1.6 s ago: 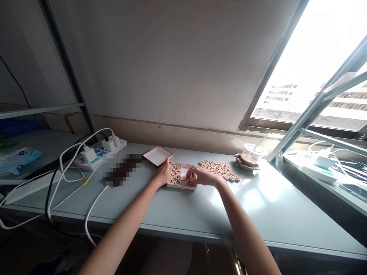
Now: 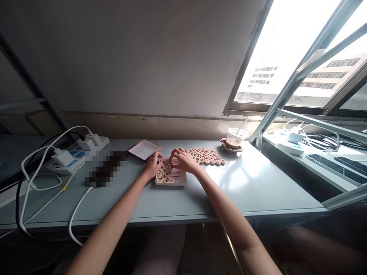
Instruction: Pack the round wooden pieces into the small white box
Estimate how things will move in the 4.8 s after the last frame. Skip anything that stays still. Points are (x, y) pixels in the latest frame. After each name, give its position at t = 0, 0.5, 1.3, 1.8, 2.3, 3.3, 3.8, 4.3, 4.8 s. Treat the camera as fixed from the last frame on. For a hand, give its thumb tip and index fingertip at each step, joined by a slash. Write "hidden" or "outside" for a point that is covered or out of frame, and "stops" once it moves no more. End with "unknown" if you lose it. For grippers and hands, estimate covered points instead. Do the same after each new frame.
round wooden piece: (172, 162) (185, 156) hidden hidden hidden hidden hidden hidden hidden
round wooden piece: hidden (167, 170) (169, 169) (189, 157) hidden hidden hidden hidden hidden
round wooden piece: hidden hidden hidden (165, 173) (165, 173) (194, 159) hidden hidden hidden
round wooden piece: hidden (165, 180) (165, 180) (165, 180) (165, 180) (165, 180) (164, 181) (179, 167) (192, 163)
right hand: (171, 165)/(170, 160) (184, 156)/(183, 150) (169, 170)/(167, 165) (188, 160)/(186, 155) (185, 157)/(176, 153) (193, 163)/(191, 158) (169, 186)/(165, 180) (180, 174)/(178, 168) (193, 170)/(188, 164)

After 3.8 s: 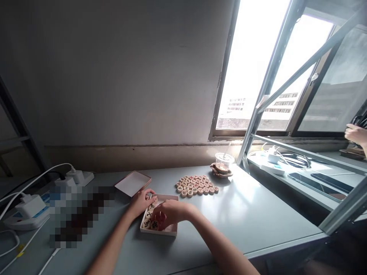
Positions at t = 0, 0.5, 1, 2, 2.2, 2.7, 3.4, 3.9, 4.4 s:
round wooden piece: (155, 225) (171, 204) (184, 197) hidden hidden hidden hidden hidden hidden
round wooden piece: hidden (153, 202) (153, 202) (151, 200) (154, 199) (174, 186) hidden hidden hidden
round wooden piece: hidden (149, 207) (149, 207) (149, 207) (149, 207) (149, 207) (149, 207) (151, 204) (164, 191)
left hand: (157, 197)/(155, 199) (157, 195)/(154, 197) (152, 194)/(152, 194) (150, 196)/(153, 194) (150, 195)/(153, 194) (148, 195)/(150, 195) (146, 195)/(150, 193) (148, 194)/(151, 191) (147, 197)/(149, 195)
right hand: (162, 230)/(156, 222) (172, 213)/(170, 204) (187, 204)/(182, 197) (155, 200)/(152, 197) (155, 199)/(155, 194) (173, 186)/(174, 182) (170, 187)/(169, 188) (153, 203)/(150, 199) (160, 194)/(160, 193)

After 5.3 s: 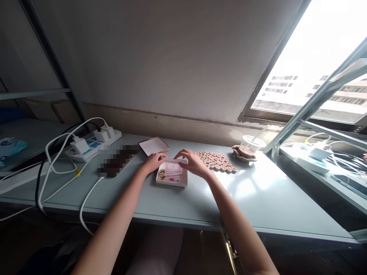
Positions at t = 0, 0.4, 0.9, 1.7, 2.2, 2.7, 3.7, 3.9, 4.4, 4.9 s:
small white box: (172, 174) (172, 174) (162, 171) (163, 174) (165, 169) stops
folded red-printed sheet: (173, 173) (173, 173) (173, 173) (173, 173) (173, 173) (173, 173) (199, 180) (208, 190) (212, 188) (215, 193)
round wooden piece: (163, 172) (166, 174) (191, 163) hidden hidden hidden hidden hidden hidden hidden
round wooden piece: (162, 177) (162, 177) (162, 177) (157, 175) (191, 166) (196, 168) hidden hidden hidden hidden
left hand: (165, 158)/(168, 158) (164, 159)/(169, 158) (156, 155)/(161, 155) (159, 156)/(163, 155) (157, 155)/(160, 155) (156, 155)/(159, 155) (158, 154)/(161, 155) (158, 153)/(161, 155) (159, 152)/(160, 154) (168, 158)/(169, 159)
right hand: (180, 164)/(175, 160) (167, 176)/(164, 176) (190, 165)/(190, 165) (161, 177)/(156, 173) (189, 170)/(188, 166) (194, 169)/(193, 169) (204, 180)/(202, 177) (217, 189)/(220, 177) (219, 189)/(219, 177) (220, 193)/(212, 184)

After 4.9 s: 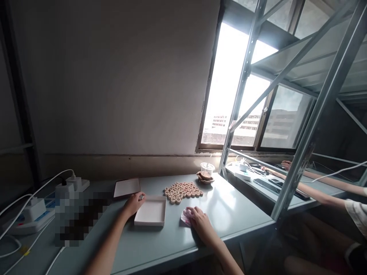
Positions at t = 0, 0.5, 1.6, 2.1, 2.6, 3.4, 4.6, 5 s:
folded red-printed sheet: (188, 218) (150, 211) (149, 213) (151, 209) stops
right hand: (192, 217)/(185, 210) (156, 208)/(150, 201) (149, 211)/(148, 204) (150, 208)/(147, 208) (150, 214)/(146, 213) (169, 191)/(165, 186) (148, 200)/(148, 199) (163, 186)/(161, 185)

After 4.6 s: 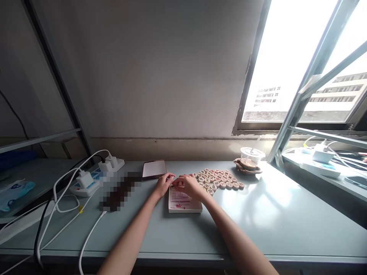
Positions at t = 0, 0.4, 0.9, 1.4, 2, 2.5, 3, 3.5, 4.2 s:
round wooden piece: hidden hidden (189, 175) (178, 186) stops
round wooden piece: hidden hidden hidden hidden (199, 183) (185, 186) stops
round wooden piece: hidden hidden hidden hidden hidden hidden hidden (199, 178) (192, 186)
left hand: (173, 177)/(175, 178) (176, 182)/(177, 181) (177, 183)/(177, 184) (180, 185)/(178, 184) (179, 186)/(177, 184) (179, 186)/(177, 184) (178, 185)/(177, 183) (178, 182)/(177, 183) (185, 188)/(185, 190)
right hand: (173, 186)/(173, 185) (190, 173)/(187, 171) (188, 177)/(188, 175) (191, 179)/(189, 179) (198, 185)/(198, 184) (187, 187)/(185, 185) (193, 187)/(193, 185) (198, 184)/(197, 182) (191, 186)/(191, 186)

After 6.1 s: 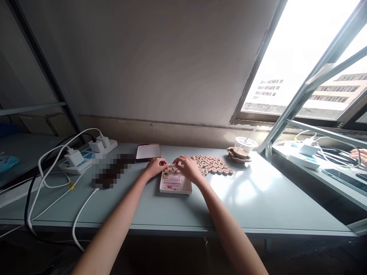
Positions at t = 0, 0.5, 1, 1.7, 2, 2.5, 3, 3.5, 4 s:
round wooden piece: hidden (193, 163) (174, 171) (173, 173) (172, 175) (172, 176) hidden hidden hidden
round wooden piece: hidden hidden hidden hidden (199, 176) (199, 181) (179, 174) (178, 175) hidden
left hand: (170, 164)/(168, 167) (170, 165)/(168, 167) (171, 166)/(169, 167) (174, 171)/(172, 168) (173, 173)/(171, 167) (175, 171)/(172, 167) (174, 171)/(173, 168) (178, 173)/(178, 165) (179, 172)/(182, 168)
right hand: (177, 164)/(175, 164) (192, 162)/(191, 161) (175, 176)/(172, 173) (175, 176)/(173, 177) (190, 164)/(188, 164) (199, 180)/(200, 178) (178, 176)/(180, 172) (188, 170)/(186, 170) (200, 177)/(200, 176)

